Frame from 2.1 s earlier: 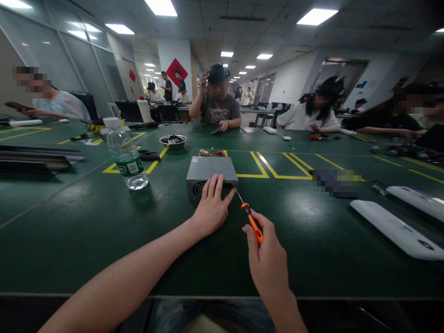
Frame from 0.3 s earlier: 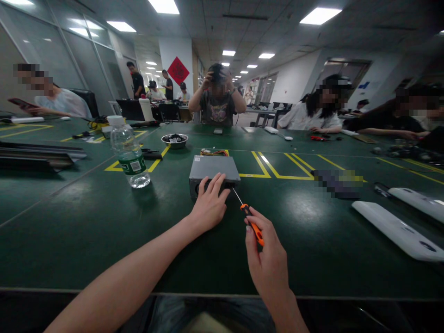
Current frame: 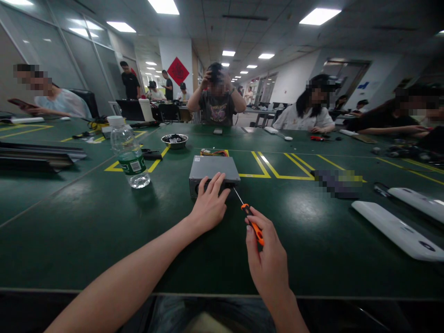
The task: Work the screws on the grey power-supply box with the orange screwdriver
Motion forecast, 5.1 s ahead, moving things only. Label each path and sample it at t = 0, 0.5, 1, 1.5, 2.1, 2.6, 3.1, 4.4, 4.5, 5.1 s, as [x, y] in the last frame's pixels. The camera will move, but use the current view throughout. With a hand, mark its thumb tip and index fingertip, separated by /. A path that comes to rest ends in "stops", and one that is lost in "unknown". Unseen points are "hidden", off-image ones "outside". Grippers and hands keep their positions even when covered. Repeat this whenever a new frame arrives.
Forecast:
orange and black screwdriver: [250, 216] [252, 215] [250, 216] [251, 214] [248, 213] [251, 206] [251, 204] [257, 205] [257, 205] [254, 209]
left hand: [223, 203]/[230, 191] [222, 204]/[231, 188] [222, 204]/[231, 188] [222, 204]/[232, 188] [222, 204]/[232, 188] [223, 204]/[232, 188] [223, 204]/[232, 187] [227, 203]/[238, 188] stops
right hand: [252, 231]/[248, 219] [252, 230]/[250, 217] [249, 230]/[249, 214] [251, 227]/[249, 211] [249, 227]/[245, 210] [255, 220]/[249, 205] [253, 218]/[246, 214] [258, 219]/[253, 217] [257, 217]/[254, 216] [258, 222]/[251, 222]

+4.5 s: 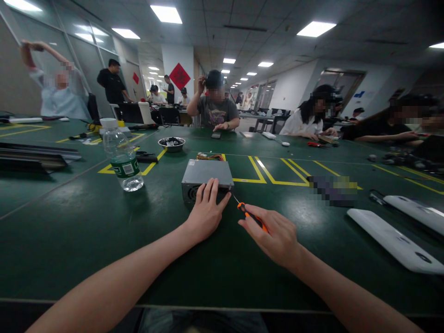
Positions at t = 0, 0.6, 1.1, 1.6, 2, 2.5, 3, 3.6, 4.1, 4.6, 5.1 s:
orange and black screwdriver: [247, 212] [245, 216] [236, 214] [236, 211] [228, 217] [228, 216] [227, 217] [226, 219] [227, 217] [231, 215] [231, 221]
left hand: [219, 209]/[231, 193] [220, 209]/[231, 194] [210, 193]/[212, 178] [211, 193]/[213, 178] [212, 194]/[213, 178] [212, 195]/[214, 179] [212, 196]/[214, 180] [213, 196]/[214, 180] [212, 191]/[213, 181] stops
right hand: [247, 224]/[243, 223] [248, 230]/[241, 229] [241, 228]/[234, 227] [240, 223]/[233, 223] [231, 234]/[221, 228] [227, 237]/[223, 228] [227, 240]/[223, 233] [227, 242]/[217, 234] [230, 237]/[225, 227] [229, 233]/[232, 226] [230, 233]/[233, 223]

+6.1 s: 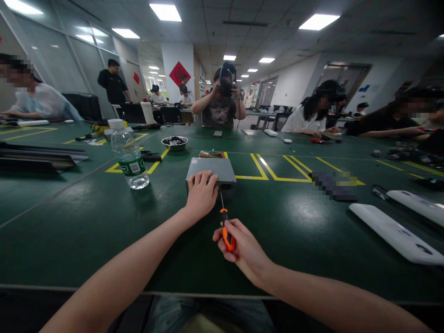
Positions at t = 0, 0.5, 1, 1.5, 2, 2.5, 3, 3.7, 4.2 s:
orange and black screwdriver: [225, 221] [229, 218] [229, 218] [231, 217] [247, 220] [246, 221] [245, 219] [241, 220] [241, 220]
left hand: [216, 187]/[218, 178] [215, 187]/[218, 178] [215, 187]/[218, 178] [216, 187]/[219, 178] [214, 189]/[217, 177] [219, 201]/[228, 189] [220, 203]/[228, 189] stops
right hand: [226, 220]/[226, 226] [226, 213]/[227, 218] [225, 210]/[228, 217] [231, 209]/[228, 216] [245, 211]/[241, 220] [244, 212]/[242, 222] [244, 211]/[240, 219] [241, 214]/[232, 218] [239, 212]/[235, 218]

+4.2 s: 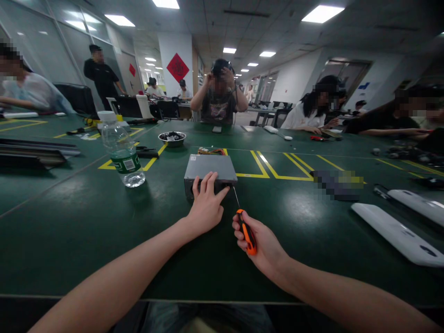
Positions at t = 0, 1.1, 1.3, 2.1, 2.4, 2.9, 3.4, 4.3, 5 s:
right hand: [241, 212]/[236, 219] [244, 212]/[241, 219] [244, 211]/[241, 215] stops

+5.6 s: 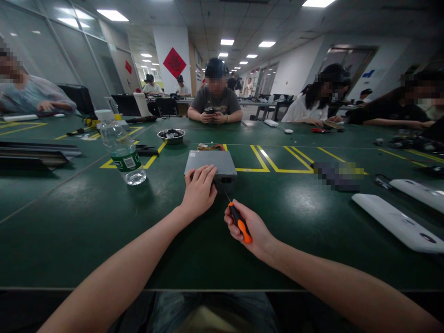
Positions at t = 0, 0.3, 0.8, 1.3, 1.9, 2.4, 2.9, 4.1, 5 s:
right hand: [233, 201]/[227, 213] [232, 199]/[227, 212] [230, 205]/[224, 210] [226, 207]/[221, 213] [227, 207]/[222, 212] [229, 206]/[227, 211] [228, 207]/[228, 211] [231, 205]/[222, 210] [232, 204]/[224, 210]

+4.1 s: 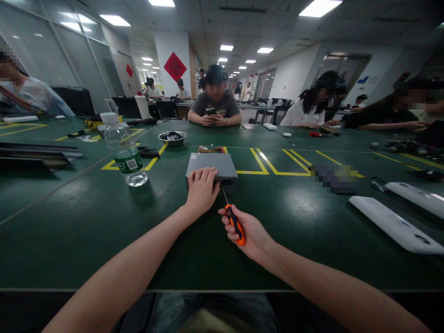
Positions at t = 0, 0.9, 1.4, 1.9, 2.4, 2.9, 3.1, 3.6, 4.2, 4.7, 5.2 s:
orange and black screwdriver: [231, 215] [233, 215] [236, 215] [247, 218] [247, 216] [245, 215] [243, 215] [245, 215] [253, 206] stops
left hand: [217, 183]/[219, 173] [217, 182]/[219, 174] [216, 183]/[218, 174] [221, 194]/[230, 186] [222, 196]/[230, 185] stops
right hand: [232, 207]/[224, 212] [233, 205]/[226, 212] [236, 207]/[228, 214] [246, 208]/[240, 215] [245, 206]/[240, 213] [243, 208]/[239, 212] [243, 208]/[235, 210] [244, 207]/[237, 210] [253, 222]/[258, 198] [247, 217]/[250, 213] [256, 218]/[253, 209]

